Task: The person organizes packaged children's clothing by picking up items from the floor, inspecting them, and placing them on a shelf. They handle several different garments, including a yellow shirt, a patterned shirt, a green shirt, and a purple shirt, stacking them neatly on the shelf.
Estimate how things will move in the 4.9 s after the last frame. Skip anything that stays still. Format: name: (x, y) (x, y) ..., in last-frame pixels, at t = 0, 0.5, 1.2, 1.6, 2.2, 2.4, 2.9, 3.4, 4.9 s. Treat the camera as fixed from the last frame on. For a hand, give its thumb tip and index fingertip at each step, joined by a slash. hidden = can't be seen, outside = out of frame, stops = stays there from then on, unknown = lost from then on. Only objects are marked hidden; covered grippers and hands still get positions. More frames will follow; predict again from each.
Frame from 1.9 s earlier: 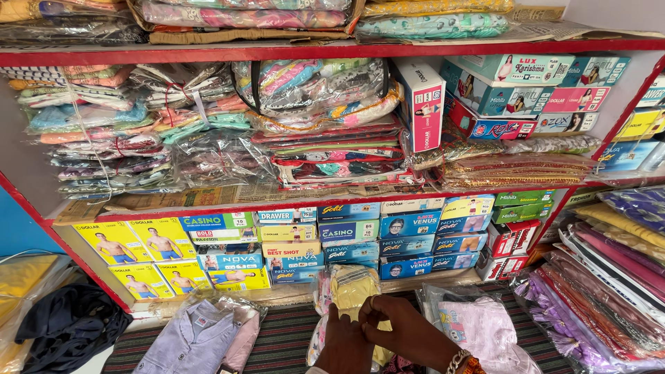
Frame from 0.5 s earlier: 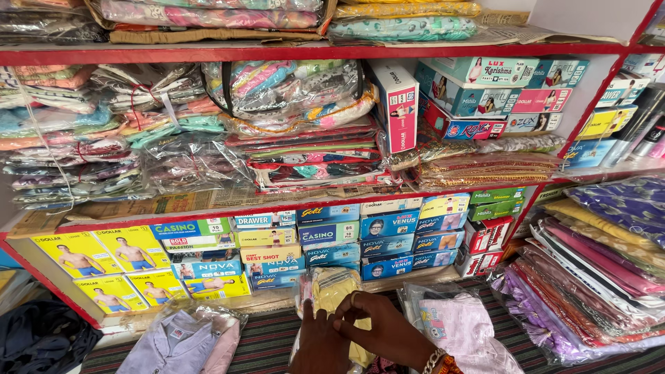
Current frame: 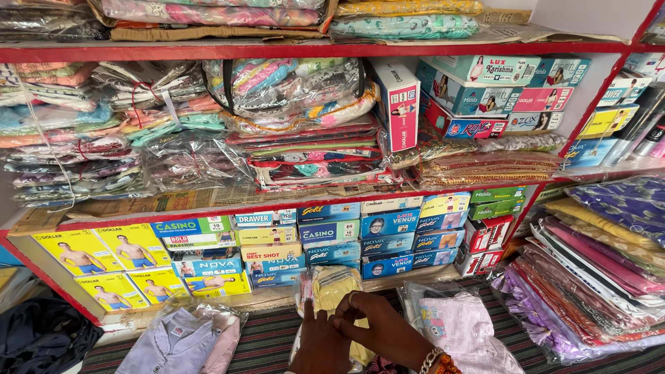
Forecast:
purple shirt in clear plastic packet: (164, 347) (164, 347) (164, 347) (164, 347) (164, 347) (164, 347) (179, 297) (179, 292) (423, 327)
left hand: (346, 353)/(343, 321) (344, 354)/(347, 312) (335, 329)/(322, 290) (277, 301)/(255, 269) (244, 312)/(228, 299) (231, 340)/(208, 325) outside/(179, 354) (177, 358)/(176, 354) (364, 246)/(344, 228)
right hand: (335, 326)/(340, 325) (333, 322)/(340, 321) (321, 310)/(320, 295) (291, 323)/(293, 292) (253, 326)/(257, 297) (257, 333)/(246, 308) (282, 301)/(283, 278) (295, 298)/(296, 280) (470, 281)/(443, 274)

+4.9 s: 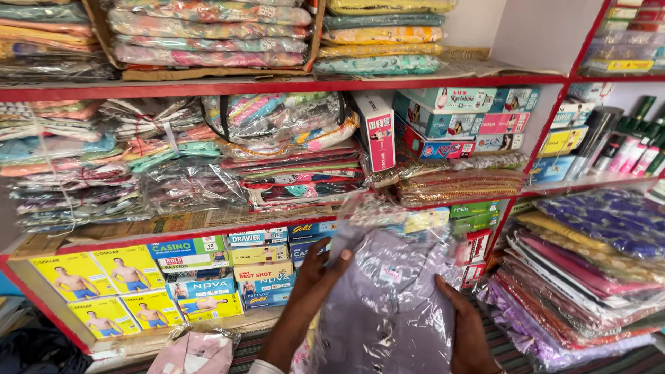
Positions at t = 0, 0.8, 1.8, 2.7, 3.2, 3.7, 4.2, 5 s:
purple shirt in clear plastic packet: (388, 306) (368, 278) (367, 284) (378, 287) (345, 266) (348, 270) (362, 261) (341, 232)
left hand: (345, 255)/(328, 241) (347, 244)/(350, 250) (321, 248)/(325, 241) (345, 265)/(338, 265) (317, 239)/(312, 250) (316, 238)/(313, 234) (345, 256)/(340, 251) (256, 234)/(263, 230)
right hand: (440, 280)/(417, 277) (451, 258)/(434, 267) (439, 268)/(443, 254) (456, 266)/(448, 255) (414, 261)/(409, 250) (403, 273)/(402, 261) (411, 267)/(404, 260) (371, 282)/(417, 249)

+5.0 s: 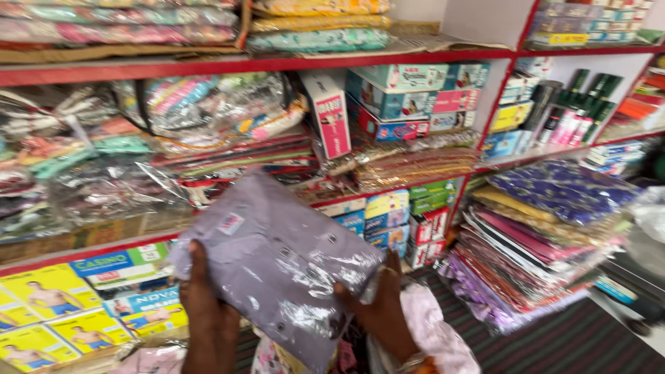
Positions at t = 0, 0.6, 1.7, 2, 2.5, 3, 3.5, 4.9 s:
purple shirt in clear plastic packet: (281, 265) (271, 253) (303, 243) (279, 252) (324, 233) (345, 215) (423, 53) outside
left hand: (195, 244)/(205, 237) (204, 246)/(220, 233) (247, 250)/(237, 236) (242, 254)/(237, 242) (274, 251)/(266, 231) (288, 228)/(278, 210) (332, 71)/(334, 59) outside
right hand: (333, 287)/(381, 246) (279, 349)/(291, 264) (338, 303)/(309, 262) (336, 317)/(319, 262) (375, 297)/(362, 250) (376, 261)/(376, 229) (457, 158)/(448, 93) (356, 6)/outside

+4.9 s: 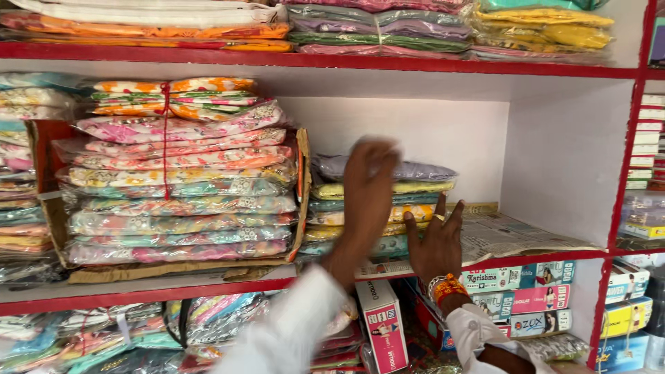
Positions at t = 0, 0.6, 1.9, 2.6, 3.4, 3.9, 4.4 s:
purple shirt in clear plastic packet: (400, 170) (390, 170) (380, 177) stops
left hand: (395, 158)/(389, 152) (361, 175)/(346, 179) (385, 253)/(361, 197) (383, 243)/(347, 187) (348, 214)/(310, 178) (339, 214)/(301, 176) (359, 222)/(340, 178)
right hand: (407, 215)/(445, 195) (409, 214)/(450, 201) (438, 188)/(443, 185) (475, 174)/(473, 172) (452, 187)/(449, 187) (446, 186)/(443, 195) (441, 186)/(452, 187)

